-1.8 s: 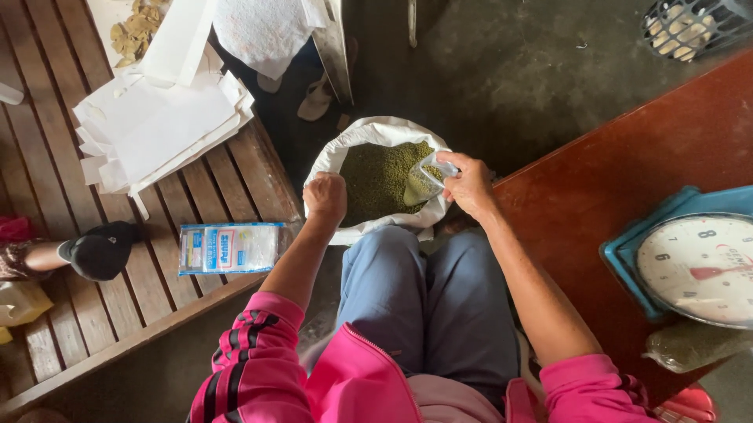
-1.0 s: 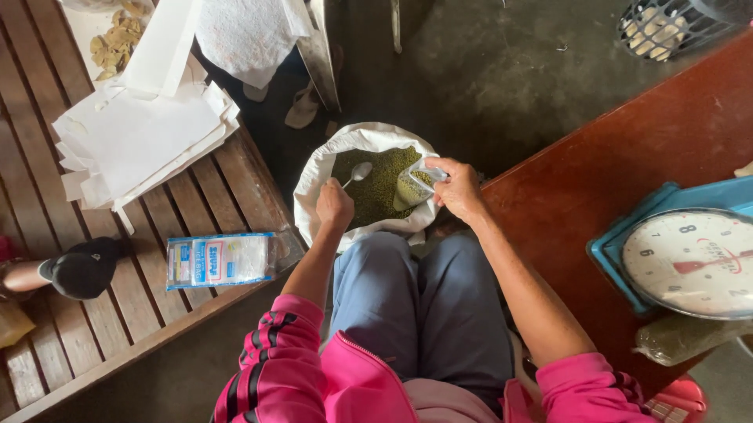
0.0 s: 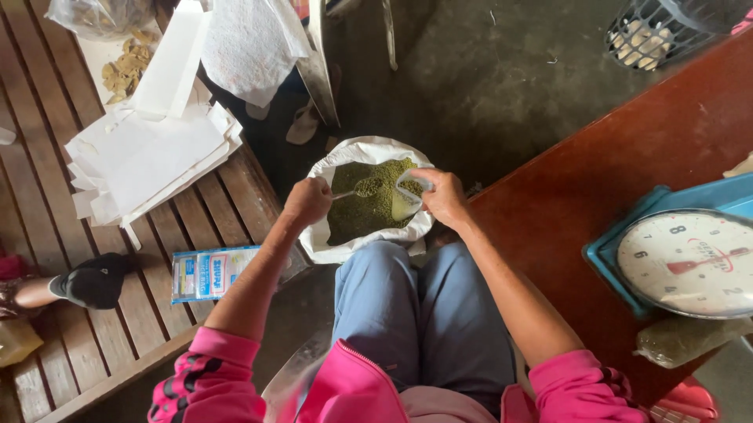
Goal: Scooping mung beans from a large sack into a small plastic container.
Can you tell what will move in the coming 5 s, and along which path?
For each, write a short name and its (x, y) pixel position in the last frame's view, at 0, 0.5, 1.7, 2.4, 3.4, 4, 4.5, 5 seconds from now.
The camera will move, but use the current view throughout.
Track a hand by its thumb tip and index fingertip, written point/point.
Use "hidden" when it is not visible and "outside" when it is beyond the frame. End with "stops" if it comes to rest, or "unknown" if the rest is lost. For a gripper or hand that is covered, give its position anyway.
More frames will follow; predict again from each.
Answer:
metal spoon: (354, 192) (376, 180) hidden hidden hidden hidden hidden hidden
left hand: (326, 197)/(330, 200) (345, 173)/(347, 177) (397, 189)/(400, 192) (397, 179)/(404, 181) (403, 201)/(405, 204) (402, 198)/(404, 200) (403, 194)/(405, 196) (403, 191)/(404, 193)

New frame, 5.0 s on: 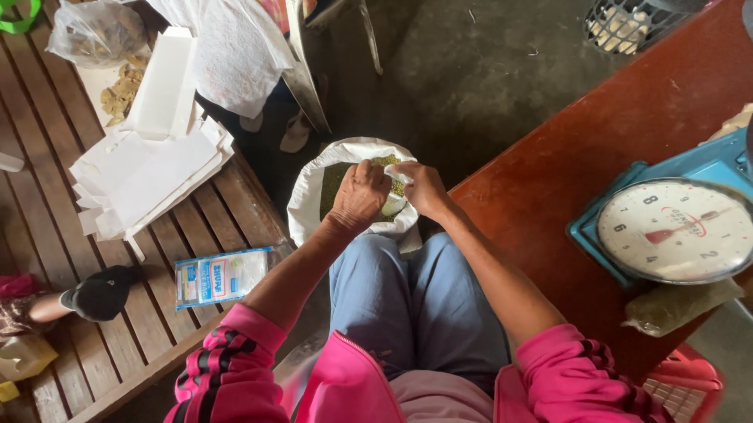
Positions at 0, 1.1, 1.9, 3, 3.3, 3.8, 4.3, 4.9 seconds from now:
metal spoon: hidden (339, 189) (344, 180) (354, 194) (345, 193) (336, 193) (340, 185) (369, 183)
left hand: (380, 185)/(380, 187) (313, 201)/(318, 199) (330, 198)/(329, 195) (333, 204)/(337, 206) (320, 201)/(325, 201) (304, 199)/(310, 199) (307, 191)/(312, 189) (353, 173)/(351, 170)

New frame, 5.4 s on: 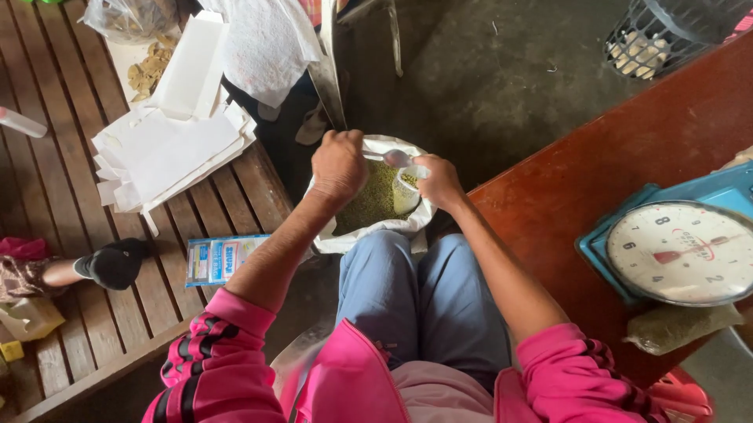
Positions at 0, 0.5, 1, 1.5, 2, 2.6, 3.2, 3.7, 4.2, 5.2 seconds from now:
metal spoon: (386, 157) (361, 189) (354, 192) (369, 208) (365, 201) (362, 175) (392, 172) hidden hidden (362, 179)
left hand: (357, 158)/(357, 153) (336, 201)/(337, 198) (341, 211)/(337, 209) (361, 216)/(358, 218) (347, 210)/(347, 215) (327, 179)/(332, 181) (373, 159)/(371, 161) (387, 155)/(394, 157) (400, 174)/(406, 176) (351, 199)/(346, 191)

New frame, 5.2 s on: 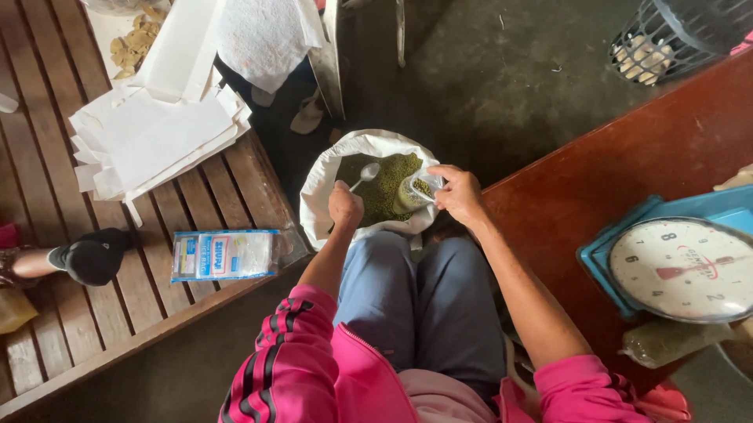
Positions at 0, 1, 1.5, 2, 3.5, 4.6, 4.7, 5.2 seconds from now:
small clear plastic bag of mung beans: (416, 190) (416, 191) (413, 188) (415, 207) (417, 194) (422, 198) stops
left hand: (350, 197)/(344, 189) (344, 198)/(348, 197) (338, 175)/(346, 175) (414, 170)/(415, 175) (403, 186)/(390, 198) (414, 187)/(413, 181) (415, 187)/(412, 182) (421, 192)/(402, 177)
right hand: (441, 196)/(427, 171) (439, 195)/(421, 176) (431, 191)/(415, 165) (426, 194)/(421, 172) (439, 196)/(423, 173) (431, 179)/(431, 168) (431, 185)/(431, 177) (444, 185)/(438, 185)

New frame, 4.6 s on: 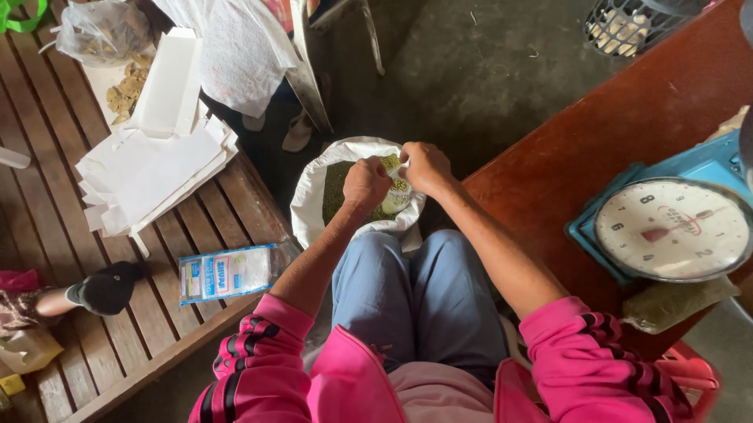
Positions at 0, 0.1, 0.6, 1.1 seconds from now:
right hand: (401, 172)/(401, 161) (403, 177)/(403, 170) (412, 175)/(407, 176) (425, 174)/(419, 186)

